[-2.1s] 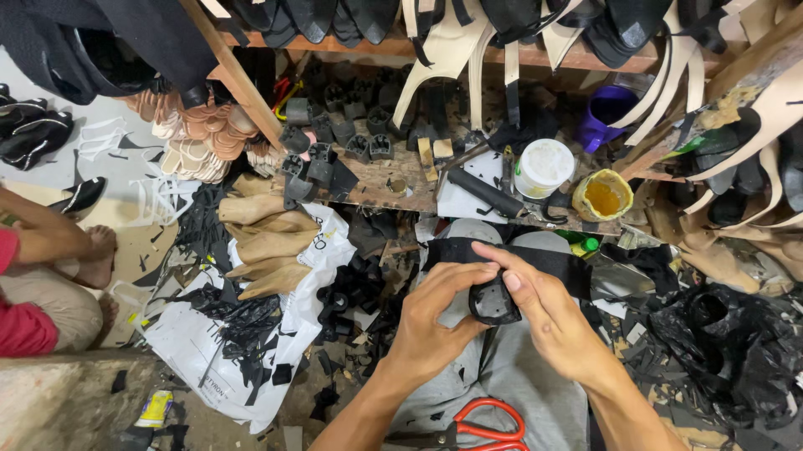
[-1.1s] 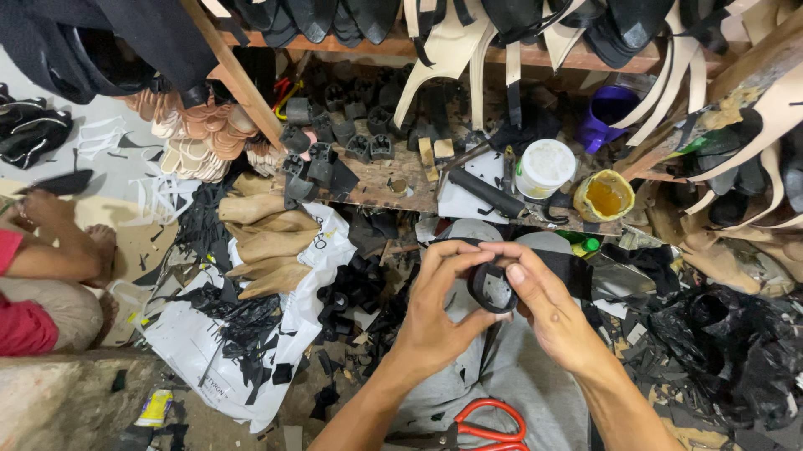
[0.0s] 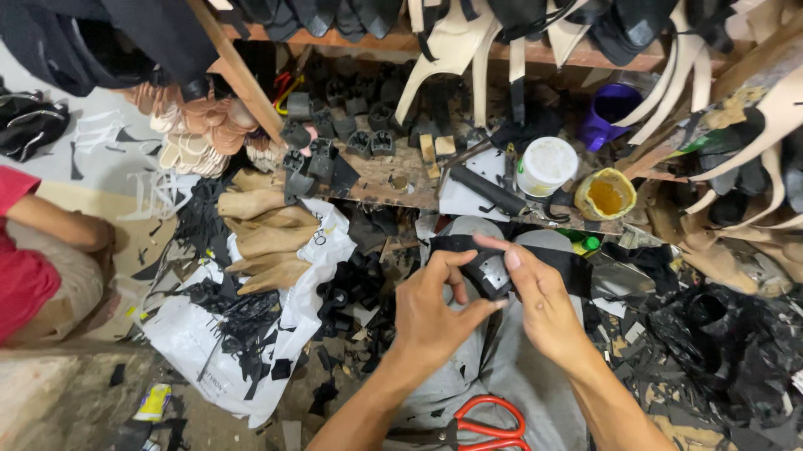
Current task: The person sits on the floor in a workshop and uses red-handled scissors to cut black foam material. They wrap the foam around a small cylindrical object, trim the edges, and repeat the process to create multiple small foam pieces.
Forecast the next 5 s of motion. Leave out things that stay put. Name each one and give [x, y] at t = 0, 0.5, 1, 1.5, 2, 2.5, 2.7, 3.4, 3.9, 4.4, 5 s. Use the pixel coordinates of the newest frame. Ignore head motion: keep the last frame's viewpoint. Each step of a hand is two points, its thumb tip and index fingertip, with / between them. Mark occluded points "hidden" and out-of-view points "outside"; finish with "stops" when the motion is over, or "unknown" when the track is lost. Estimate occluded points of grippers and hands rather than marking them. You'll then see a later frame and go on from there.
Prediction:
black-wrapped heel block: [489, 274] [477, 280] [464, 271] [464, 275] [467, 268] [468, 269] [469, 276] [312, 297] hidden hidden hidden
black foam strip: [533, 262] [533, 262] [533, 262] [533, 262] [533, 262] [533, 262] [533, 262] [533, 262] [533, 262] [472, 252] [490, 244]
left hand: [503, 304]/[472, 258] [493, 293]/[463, 255] [455, 267]/[469, 253] [467, 275]/[469, 251] [465, 279]/[461, 246] [471, 296]/[463, 233] [469, 298]/[472, 242] [325, 288]/[310, 277] [357, 274]/[352, 258] [440, 246]/[437, 241] [395, 165]/[389, 139]
right hand: [512, 256]/[478, 241] [496, 259]/[464, 251] [482, 273]/[467, 244] [485, 262]/[472, 261] [483, 268]/[468, 256] [478, 275]/[469, 256] [482, 264]/[479, 270] [520, 266]/[506, 258] [517, 266]/[514, 250] [517, 271]/[523, 262] [497, 247]/[488, 233]

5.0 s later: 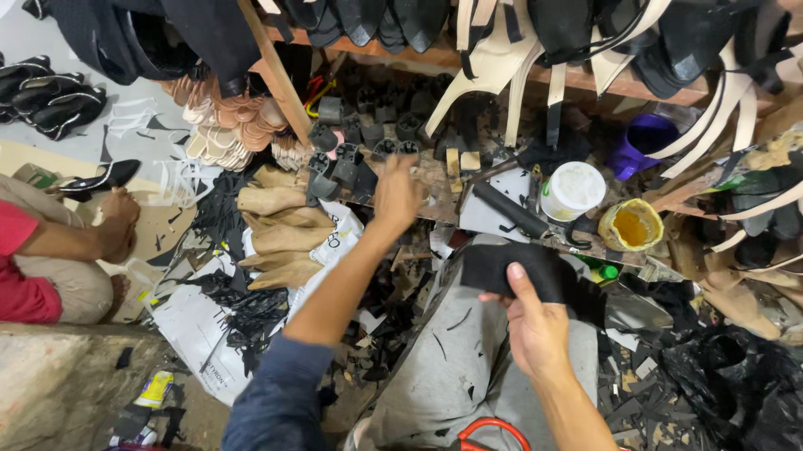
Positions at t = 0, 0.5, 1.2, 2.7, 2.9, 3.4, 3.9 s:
grey plastic heel block: [406, 150] [395, 137] [470, 247] [490, 263] [489, 262] [488, 265] [490, 286]
black foam strip: [527, 273] [534, 267] [557, 251] [573, 281] [570, 280] [567, 283] [563, 285]
left hand: [419, 177]/[415, 151] [418, 160]/[416, 132] [473, 264]/[464, 223] [485, 281]/[479, 234] [489, 285]/[480, 233] [495, 283]/[483, 235] [483, 284]/[496, 257]
right hand: [518, 270]/[510, 255] [520, 266]/[509, 255] [526, 266]/[530, 250] [542, 280]/[551, 264] [541, 277]/[552, 262] [526, 284]/[536, 274] [531, 279]/[544, 277]

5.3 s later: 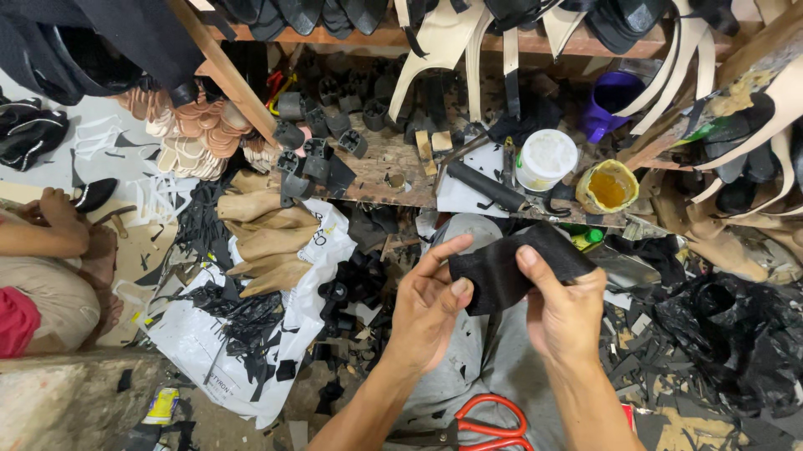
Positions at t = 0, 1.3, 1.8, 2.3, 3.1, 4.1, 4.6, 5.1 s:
grey plastic heel block: [474, 278] [470, 272] [476, 256] [478, 272] [470, 255] [486, 266] [500, 260] [482, 260]
black foam strip: [521, 266] [528, 267] [530, 242] [532, 262] [500, 263] [530, 255] [565, 255] [541, 255]
left hand: [468, 286]/[470, 239] [488, 282]/[476, 230] [498, 285]/[463, 211] [506, 296]/[472, 221] [488, 270]/[473, 220] [482, 280]/[478, 234] [516, 289]/[491, 230] [493, 271]/[479, 222]
right hand: [524, 258]/[530, 245] [511, 267]/[517, 260] [548, 267]/[562, 266] [494, 281]/[504, 273] [557, 290]/[487, 274] [515, 251]/[525, 237] [533, 252]/[548, 250] [528, 245]/[553, 244]

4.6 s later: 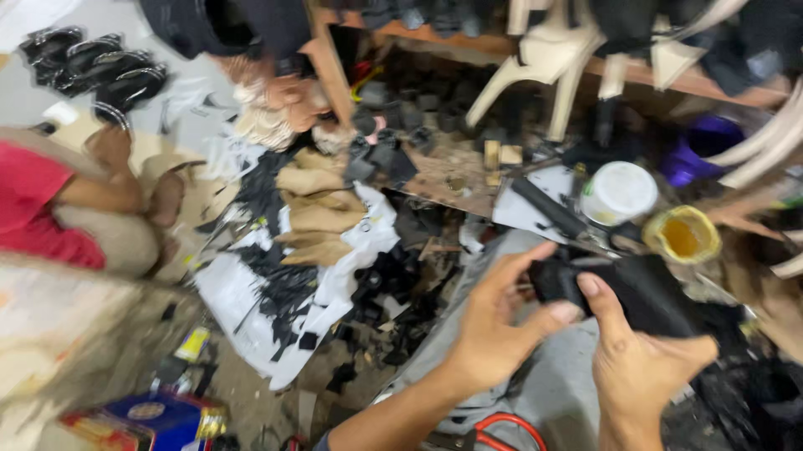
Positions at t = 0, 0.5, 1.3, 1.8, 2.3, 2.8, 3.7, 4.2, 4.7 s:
grey plastic heel block: [557, 281] [540, 277] [537, 290] [549, 288] [578, 290] [591, 305] [572, 330] [586, 316] [570, 302]
black foam strip: [627, 291] [603, 285] [598, 299] [608, 286] [635, 312] [641, 316] [611, 317] [623, 312] [637, 325]
left hand: [568, 313]/[553, 250] [550, 289]/[543, 238] [564, 281]/[547, 276] [585, 308]/[564, 271] [590, 323]/[565, 253] [582, 334]/[587, 277] [553, 340]/[531, 321] [544, 303]/[539, 248] [571, 328]/[548, 255]
right hand: [592, 281]/[609, 283] [590, 272]/[617, 277] [578, 287]/[589, 271] [599, 295]/[602, 276] [608, 305]/[617, 280] [620, 314]/[639, 280] [613, 324]/[615, 305] [620, 314]/[616, 296] [600, 323]/[601, 314]

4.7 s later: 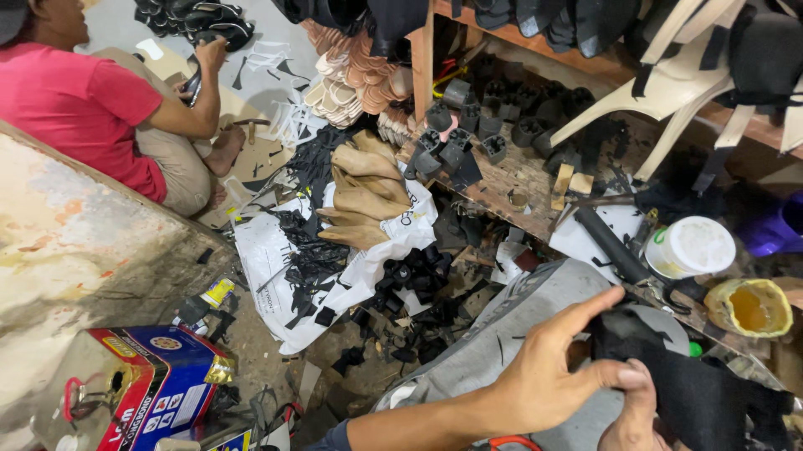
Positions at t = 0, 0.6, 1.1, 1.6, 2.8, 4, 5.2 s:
grey plastic heel block: [624, 345] [608, 341] [575, 339] [545, 316] [531, 318] [540, 374] [557, 361]
black foam strip: [696, 386] [662, 374] [646, 376] [620, 340] [556, 306] [591, 355] [658, 331]
red-handled scissors: [512, 443] [512, 443] [512, 443] outside outside outside outside
left hand: [639, 371]/[620, 291] [616, 367]/[610, 282] [581, 349]/[578, 300] [547, 288]/[564, 295] [522, 343]/[546, 296] [525, 395]/[573, 343] [544, 392]/[577, 343]
right hand: [645, 374]/[645, 365] [635, 367]/[655, 357] [654, 372]/[661, 368] outside outside/[598, 450] outside [688, 382]/[714, 353]

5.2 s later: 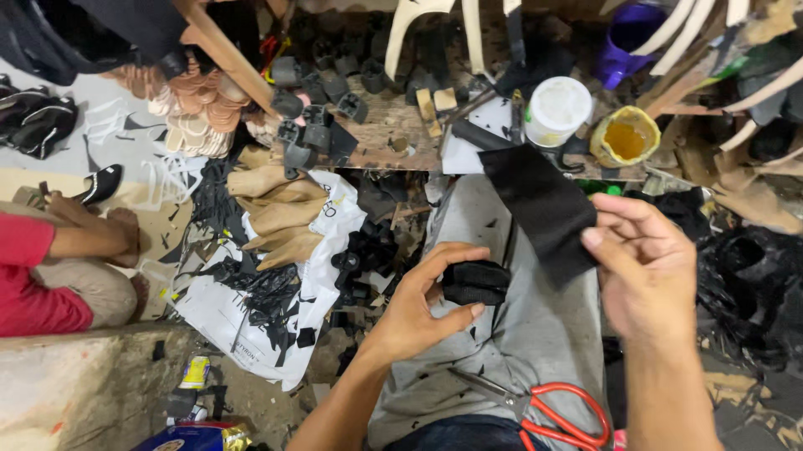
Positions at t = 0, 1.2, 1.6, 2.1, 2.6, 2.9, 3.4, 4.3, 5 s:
grey plastic heel block: [474, 283] [501, 269] [504, 260] [521, 257] [518, 263] [525, 262] [420, 227] [418, 243] [414, 235]
black foam strip: [542, 210] [517, 227] stops
red-handled scissors: [537, 408] [537, 408] [537, 408] hidden hidden hidden hidden [502, 306] [501, 315]
left hand: [476, 316]/[483, 258] [499, 264]/[502, 243] [509, 266]/[500, 237] [517, 280]/[510, 259] [526, 288]/[518, 240] [531, 296]/[508, 248] [422, 231]/[418, 200] [391, 245]/[411, 216] [430, 257]/[401, 220]
right hand: [587, 239]/[596, 202] [526, 270]/[520, 233] [533, 274]/[542, 266] [570, 257]/[570, 262] [561, 269]/[569, 259] [584, 262]/[578, 262] [553, 291]/[549, 288] [497, 335]/[516, 288] [485, 330]/[507, 286]

